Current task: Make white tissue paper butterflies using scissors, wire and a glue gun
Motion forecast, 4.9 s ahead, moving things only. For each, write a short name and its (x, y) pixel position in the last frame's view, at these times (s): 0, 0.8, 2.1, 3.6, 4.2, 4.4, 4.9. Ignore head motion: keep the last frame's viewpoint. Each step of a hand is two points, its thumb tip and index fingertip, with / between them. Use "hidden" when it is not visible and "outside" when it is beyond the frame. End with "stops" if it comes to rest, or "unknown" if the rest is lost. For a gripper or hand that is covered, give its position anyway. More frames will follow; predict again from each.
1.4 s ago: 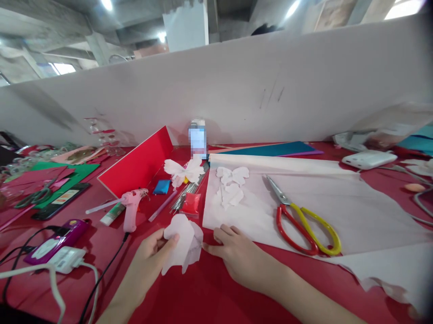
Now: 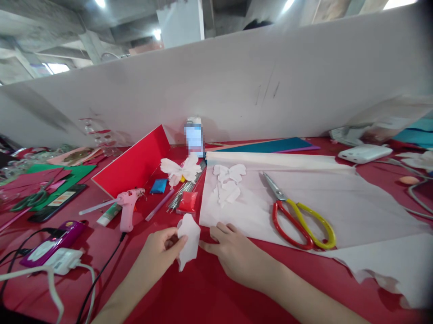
left hand: (189, 239)/(176, 249) (183, 237)/(172, 246) (167, 264)/(182, 258) (185, 245)/(200, 230) (186, 245)/(197, 232) (189, 246)/(198, 235) (183, 239)/(191, 223)

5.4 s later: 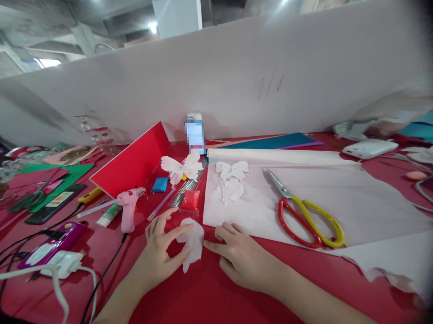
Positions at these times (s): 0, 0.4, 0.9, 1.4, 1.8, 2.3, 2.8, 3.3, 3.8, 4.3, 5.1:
left hand: (186, 243)/(192, 225) (192, 251)/(199, 233) (192, 251)/(202, 232) (191, 251)/(203, 235) (187, 249)/(201, 237) (185, 246)/(195, 227) (189, 249)/(187, 218) (189, 252)/(181, 214) (188, 250)/(197, 225) (191, 252)/(198, 226) (194, 253)/(195, 220)
right hand: (223, 255)/(202, 244) (226, 252)/(200, 243) (219, 253)/(203, 247) (216, 254)/(203, 247) (216, 254)/(202, 248) (217, 254)/(198, 237) (214, 259)/(198, 236) (214, 261)/(199, 241) (214, 262)/(198, 239) stops

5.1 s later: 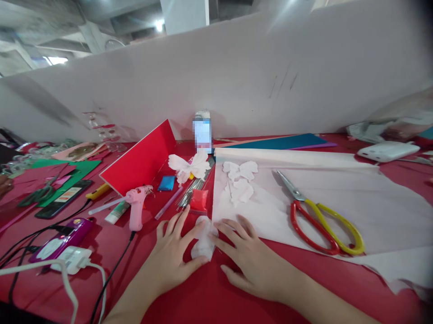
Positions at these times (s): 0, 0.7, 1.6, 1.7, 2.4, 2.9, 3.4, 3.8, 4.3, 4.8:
left hand: (204, 254)/(204, 220) (194, 237)/(194, 210) (195, 243)/(203, 219) (197, 246)/(204, 220) (200, 255)/(209, 223) (205, 264)/(211, 229) (207, 286)/(210, 241) (199, 280)/(208, 246) (197, 274)/(202, 239) (205, 289)/(209, 244)
right hand: (224, 268)/(208, 238) (226, 270)/(204, 245) (223, 271)/(206, 239) (223, 273)/(205, 239) (223, 293)/(204, 245) (225, 298)/(205, 245) (224, 285)/(209, 240) (225, 289)/(208, 243) (224, 293)/(205, 246) (223, 288)/(207, 240)

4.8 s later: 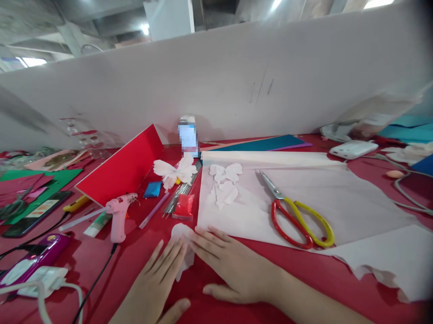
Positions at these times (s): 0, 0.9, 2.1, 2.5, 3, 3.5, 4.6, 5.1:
white tissue paper butterfly cutout: (184, 245) (188, 246) (187, 245) (187, 257) (187, 257) (187, 257) (228, 201) (230, 205)
left hand: (189, 295)/(191, 249) (177, 260)/(182, 228) (182, 266)/(184, 228) (163, 248)/(168, 222) (151, 239)/(157, 224) (151, 210)/(156, 203) (219, 213)/(221, 216) (217, 216)/(219, 220)
right hand: (204, 293)/(190, 245) (207, 252)/(200, 241) (206, 243)/(204, 252) (212, 244)/(209, 252) (208, 245)/(208, 251) (210, 244)/(208, 251) (220, 216)/(219, 214) (218, 218)/(227, 213)

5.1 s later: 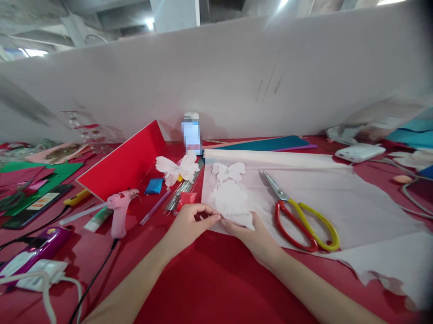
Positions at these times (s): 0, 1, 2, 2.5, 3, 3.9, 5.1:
white tissue paper butterfly cutout: (233, 205) (224, 197) (221, 196) (215, 216) stops
left hand: (220, 215)/(222, 220) (210, 203)/(207, 209) (206, 199)/(201, 206) (201, 212)/(193, 220) (225, 251)/(225, 211) unknown
right hand: (222, 217)/(230, 212) (232, 206)/(232, 207) (231, 206)/(231, 219) (297, 202)/(305, 203) (286, 204)/(293, 204) (231, 252)/(217, 231) (239, 256)/(216, 233)

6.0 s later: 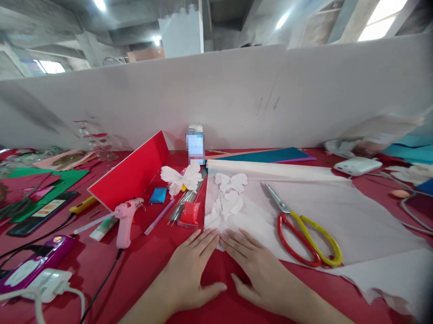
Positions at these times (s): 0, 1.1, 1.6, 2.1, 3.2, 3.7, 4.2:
left hand: (223, 286)/(220, 238) (218, 282)/(227, 239) (201, 241)/(214, 223) (193, 233)/(205, 231) (200, 237)/(207, 232) (210, 257)/(215, 245) (210, 257)/(216, 244)
right hand: (239, 277)/(219, 242) (246, 252)/(233, 223) (251, 245)/(235, 224) (253, 242)/(237, 232) (230, 234)/(226, 239) (231, 231)/(227, 234) (231, 231)/(227, 235)

